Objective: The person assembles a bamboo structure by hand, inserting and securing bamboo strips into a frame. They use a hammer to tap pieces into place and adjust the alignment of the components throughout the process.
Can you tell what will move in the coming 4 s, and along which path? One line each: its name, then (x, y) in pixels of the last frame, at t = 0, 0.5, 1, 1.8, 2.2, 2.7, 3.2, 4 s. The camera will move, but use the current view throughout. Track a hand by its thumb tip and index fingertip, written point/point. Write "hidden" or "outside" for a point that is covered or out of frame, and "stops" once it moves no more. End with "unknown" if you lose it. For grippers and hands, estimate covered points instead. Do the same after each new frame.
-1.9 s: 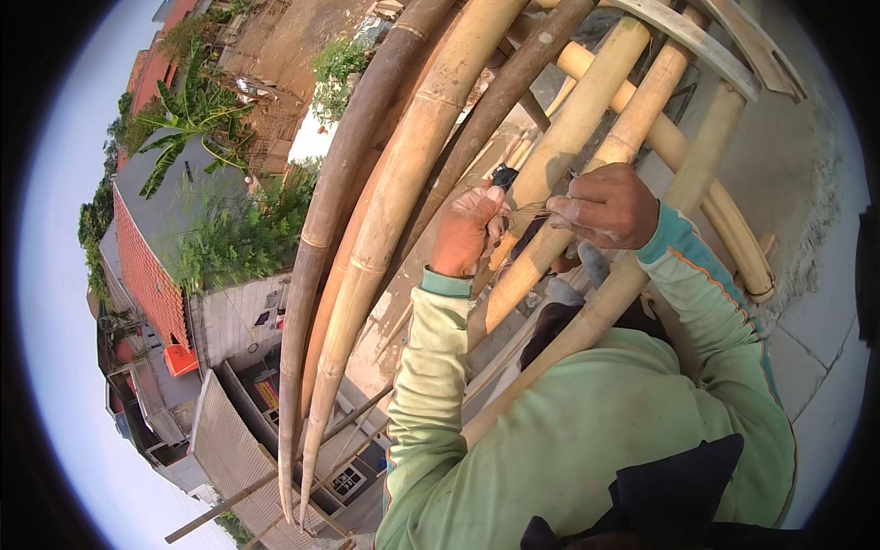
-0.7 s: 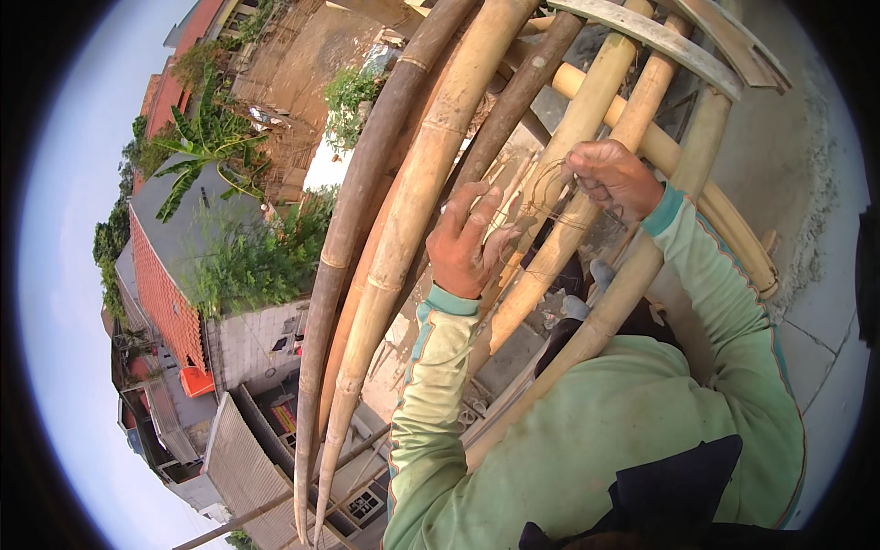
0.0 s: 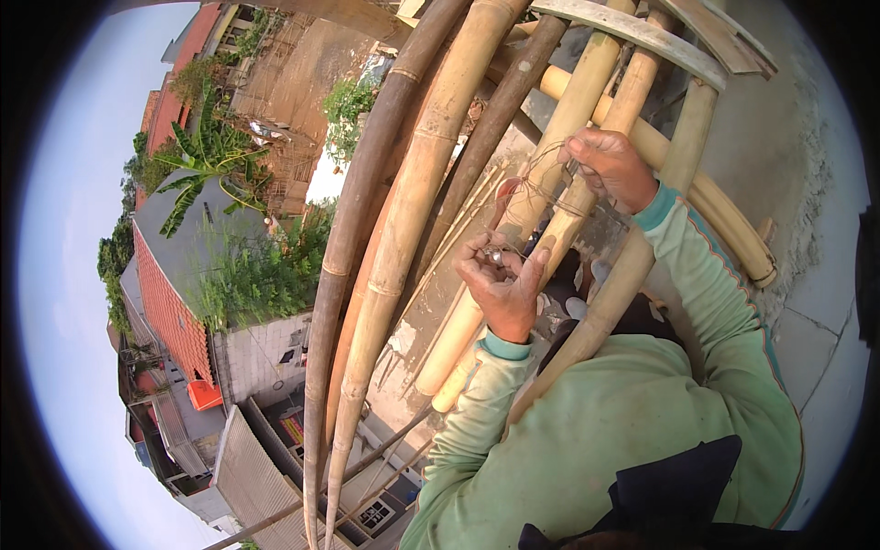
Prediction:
coil of thin wire: (547, 179) (523, 207) (497, 196) (486, 183) (520, 223) (504, 276) (472, 255) (446, 257)
left hand: (554, 252)/(517, 234) (481, 181)/(482, 204) (510, 209)/(474, 179) (489, 236)/(476, 197) (488, 217)/(503, 216) (473, 250)/(486, 254) (449, 248)/(463, 249) (439, 259)/(453, 258)
right hand: (572, 143)/(566, 164) (565, 209)/(563, 190) (498, 186)/(496, 199) (483, 170)/(525, 170) (572, 233)/(561, 230) (777, 170)/(754, 158) (611, 256)/(618, 247) (602, 242)/(619, 224)

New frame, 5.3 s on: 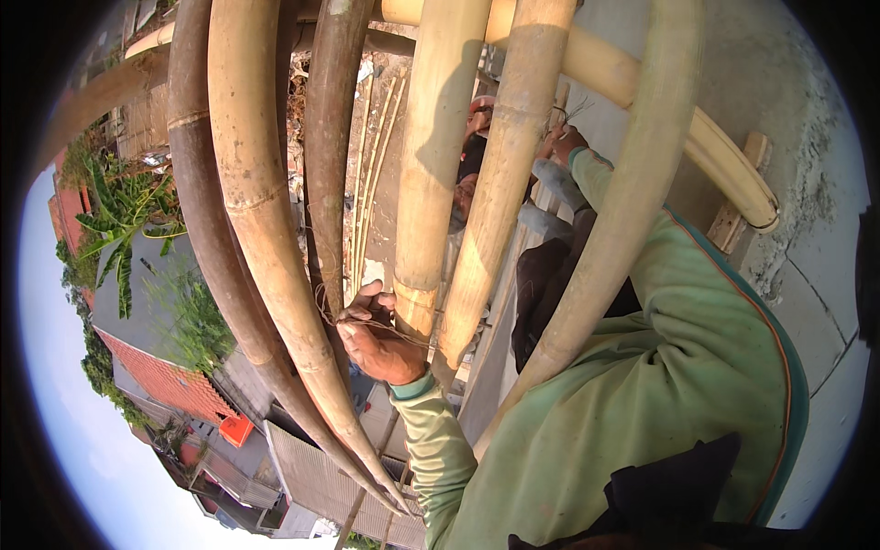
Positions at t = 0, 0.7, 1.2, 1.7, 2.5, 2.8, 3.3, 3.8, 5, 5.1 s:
coil of thin wire: (357, 316) (355, 316) (354, 317) (355, 320) (349, 320) (347, 324) (373, 314) (389, 280) (402, 264) (399, 273)
pink plastic bucket: (481, 110) (481, 110) (481, 110) (481, 110) (565, 110) (578, 124) (584, 153) (636, 232) hidden hidden
wooden-handled hammer: hidden hidden hidden hidden hidden hidden (571, 157) (627, 245) hidden hidden
left hand: (351, 331)/(364, 310) (349, 331)/(365, 304) (350, 331)/(367, 310) (351, 332)/(367, 310) (347, 331)/(364, 317) (350, 335)/(365, 320) (348, 316)/(371, 288) (363, 282)/(384, 278) (376, 277)/(399, 265) (375, 283)/(395, 273)
right hand: (548, 145)/(561, 128) (552, 141)/(554, 132) (550, 138)/(569, 123) (560, 143)/(588, 127) (537, 131)/(542, 106) (545, 129)/(550, 113) (583, 165)/(582, 155) (639, 248)/(632, 254) unknown

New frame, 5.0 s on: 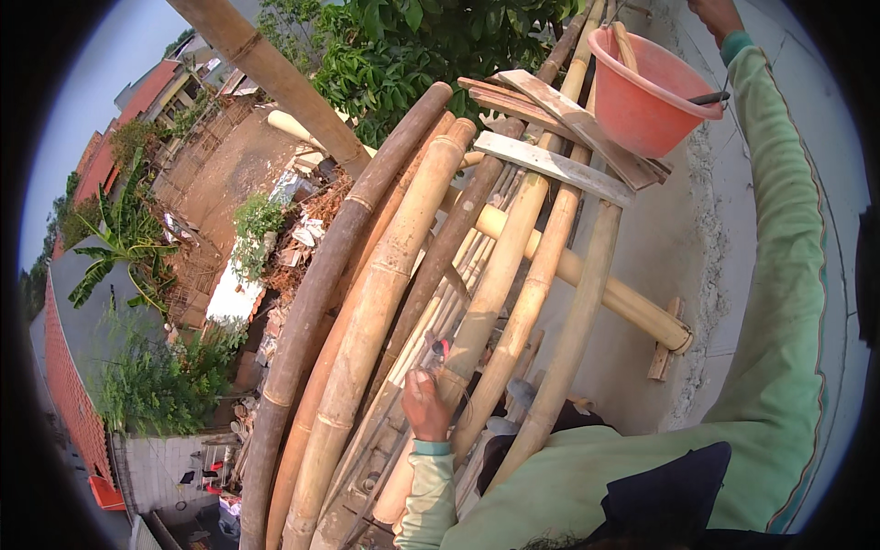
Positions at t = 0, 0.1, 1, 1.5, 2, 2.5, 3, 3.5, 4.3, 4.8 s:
coil of thin wire: (440, 371) (436, 377) (432, 383) (461, 371) (440, 452) (460, 419) (438, 391) (418, 299) (584, 195) (643, 157)
wide wooden plank with white patches: (580, 126) (580, 126) (580, 126) (580, 126) (580, 126) (580, 126) (580, 126) (580, 126) (569, 111) (577, 167)
left hand: (421, 372)/(433, 376) (420, 375)/(430, 380) (415, 367)/(429, 373) (458, 385)/(467, 386) (407, 514)/(440, 499) (387, 467)/(408, 419) (371, 439)/(395, 390) (410, 451)/(389, 419) (419, 399)/(383, 385) (433, 392)/(400, 380)
right hand: outside outside (554, 208)/(543, 183) (466, 339)/(466, 336) (484, 430)/(465, 433) (500, 425)/(489, 415) (477, 387)/(474, 394) (529, 315)/(523, 302) (598, 158)/(620, 134) (659, 232)/(668, 202)

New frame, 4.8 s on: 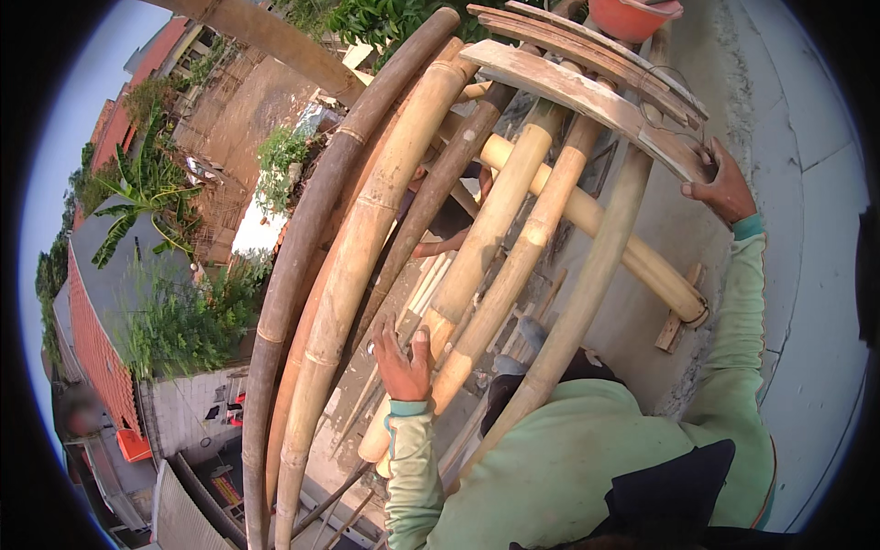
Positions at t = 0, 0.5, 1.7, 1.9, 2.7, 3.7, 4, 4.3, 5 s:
coil of thin wire: (674, 99) (654, 117) (663, 121) (615, 66) (572, 95) stops
pink plastic bucket: (633, 16) (633, 16) (633, 16) (633, 16) outside (619, 42) stops
wide wooden plank with white patches: (594, 99) (594, 109) (563, 205) stops
left hand: (422, 331)/(392, 316) (419, 331)/(392, 317) (427, 287)/(371, 275) (425, 288)/(375, 274) (423, 300)/(387, 283) (426, 302)/(390, 285) (422, 299)/(385, 285) (421, 301)/(386, 291) (423, 304)/(390, 294)
right hand: (686, 187)/(701, 155) (671, 191)/(687, 165) (665, 181)/(676, 180) (665, 130)/(675, 124) (627, 22)/(636, 7) (634, 75)/(633, 63) (628, 31)/(626, 33) (621, 40)/(621, 43) (624, 64)/(626, 64)

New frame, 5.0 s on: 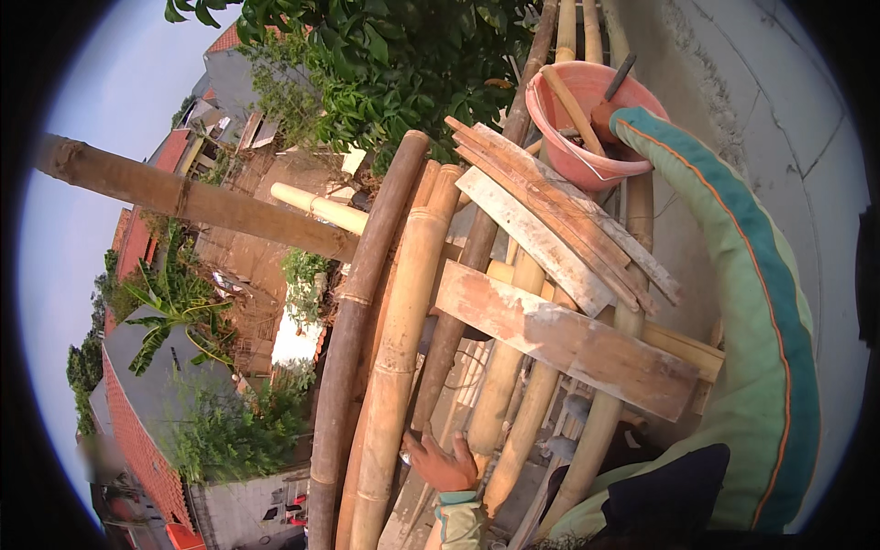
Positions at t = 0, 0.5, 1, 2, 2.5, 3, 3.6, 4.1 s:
dark metal chisel: (619, 78) (603, 104) (630, 103) stops
bunch of nails: hidden hidden hidden hidden hidden hidden (592, 56) (499, 288)
left hand: (458, 436)/(427, 430) (459, 434)/(428, 426) (459, 435)/(427, 428) (461, 433)/(431, 423) (461, 433)/(431, 423) (460, 434)/(430, 423) (456, 433)/(428, 422) (493, 379)/(485, 321)
right hand: (604, 129)/(605, 127) (596, 83)/(603, 92) (595, 129)/(603, 133) (632, 124)/(637, 118) (638, 130)/(642, 125) (616, 105)/(620, 108) (611, 62)/(613, 67) (538, 288)/(534, 312)

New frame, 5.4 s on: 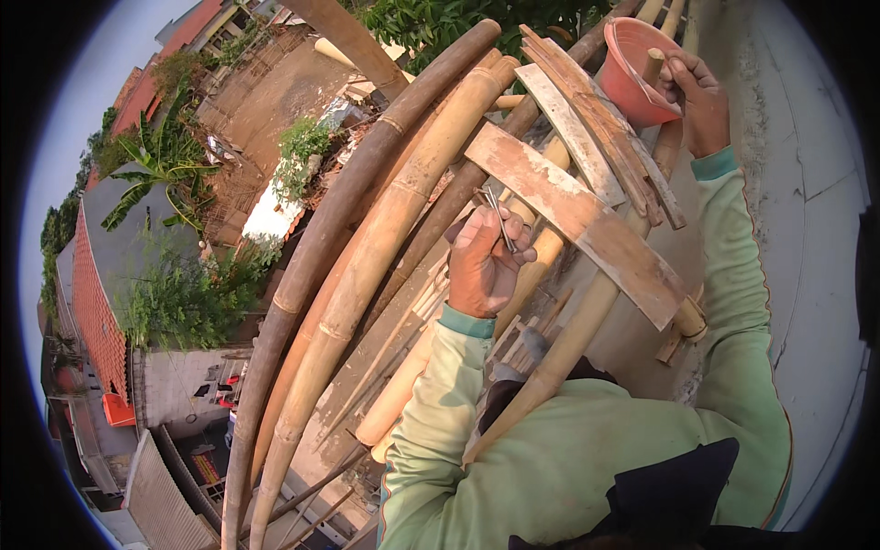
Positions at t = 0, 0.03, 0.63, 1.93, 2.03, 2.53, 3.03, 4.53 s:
wide wooden plank with white patches: (580, 217) (580, 217) (580, 217) (580, 217) (580, 217) (580, 217) (567, 198) (570, 187)
wooden-handled hammer: (652, 67) (652, 67) (652, 67) (667, 76) (672, 71) (689, 46) (564, 211) (571, 212)
bunch of nails: (498, 217) (505, 216) (537, 218) (451, 254) (453, 251) (449, 251) (452, 238) (443, 257)
left hand: (492, 213)/(503, 216) (496, 213)/(508, 216) (541, 217)/(553, 224) (451, 260)/(451, 250) (450, 259)/(448, 248) (439, 246)/(444, 240) (456, 242)/(462, 241) (443, 258)/(450, 254)
right hand: (668, 65)/(656, 58) (676, 52)/(666, 45) (541, 203)/(549, 206) (676, 64)/(696, 76) (693, 58)/(711, 79) (705, 97)/(689, 91) (597, 257)/(611, 220) (611, 253)/(617, 223)

